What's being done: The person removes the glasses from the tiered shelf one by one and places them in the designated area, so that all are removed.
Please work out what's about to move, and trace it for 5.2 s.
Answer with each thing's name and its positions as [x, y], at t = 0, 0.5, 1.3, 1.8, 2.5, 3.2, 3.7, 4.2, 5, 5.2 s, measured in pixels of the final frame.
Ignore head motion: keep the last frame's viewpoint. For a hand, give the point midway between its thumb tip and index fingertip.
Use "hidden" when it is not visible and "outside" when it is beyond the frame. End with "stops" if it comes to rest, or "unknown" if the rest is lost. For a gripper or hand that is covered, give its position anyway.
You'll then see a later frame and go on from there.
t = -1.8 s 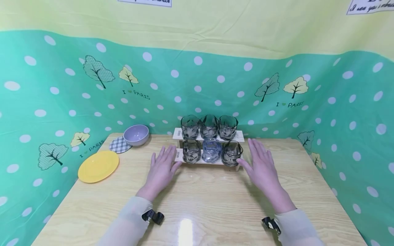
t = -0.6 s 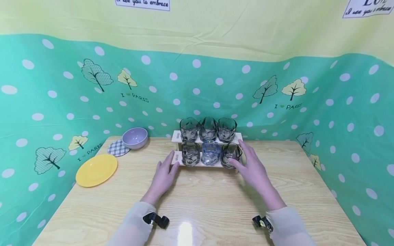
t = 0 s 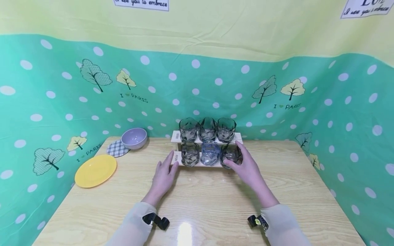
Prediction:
smoky gray glass: [230, 156] [231, 156] [232, 155] [238, 154] [251, 151] [257, 149] [260, 147] [259, 146] [254, 148] [254, 148]

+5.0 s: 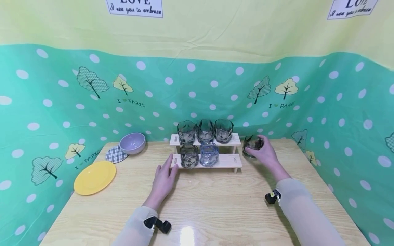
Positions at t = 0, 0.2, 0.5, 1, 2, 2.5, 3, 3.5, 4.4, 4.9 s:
right hand: [252, 142] [251, 142] [250, 144] [250, 144] [252, 141] [250, 140] [232, 146] [216, 152] [208, 153] [208, 152]

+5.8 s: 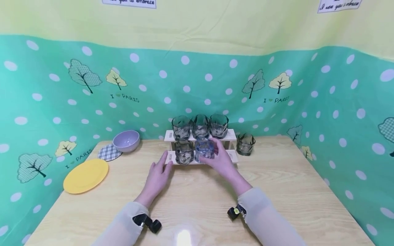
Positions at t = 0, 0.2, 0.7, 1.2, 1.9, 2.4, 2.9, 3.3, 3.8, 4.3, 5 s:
pale blue glass: [205, 150] [205, 151] [206, 152] [212, 152] [229, 149] [241, 146] [253, 141] [261, 138] [269, 138] [268, 140] [266, 145]
right hand: [202, 148] [203, 149] [203, 149] [210, 150] [229, 146] [241, 143] [253, 138] [262, 135] [269, 135] [271, 137] [268, 142]

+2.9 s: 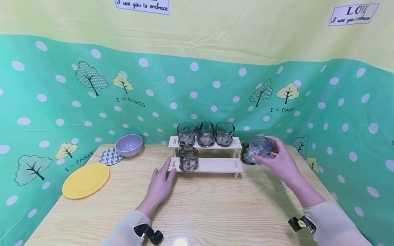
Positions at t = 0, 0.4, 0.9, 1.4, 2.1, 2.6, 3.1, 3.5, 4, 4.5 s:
pale blue glass: [260, 150] [269, 147] [276, 147] [276, 149] [272, 154] [270, 155] stops
right hand: [260, 147] [270, 145] [276, 145] [277, 146] [274, 151] [271, 153] [270, 154] [270, 154] [270, 155] [271, 149]

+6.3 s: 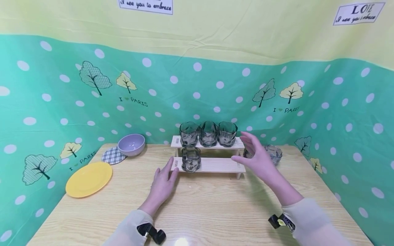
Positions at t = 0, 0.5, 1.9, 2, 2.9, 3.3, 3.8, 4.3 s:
right hand: [236, 144] [216, 152] [194, 157] [193, 157] [189, 157] stops

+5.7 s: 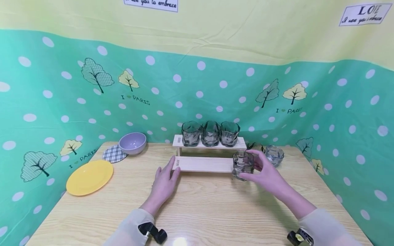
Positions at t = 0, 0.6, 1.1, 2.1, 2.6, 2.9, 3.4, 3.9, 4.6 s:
smoky gray glass: [243, 165] [270, 160] [291, 158] [295, 156] [294, 157] [293, 157] stops
right hand: [242, 162] [271, 158] [292, 154] [299, 153] [298, 155] [296, 156] [294, 156] [294, 157] [298, 155]

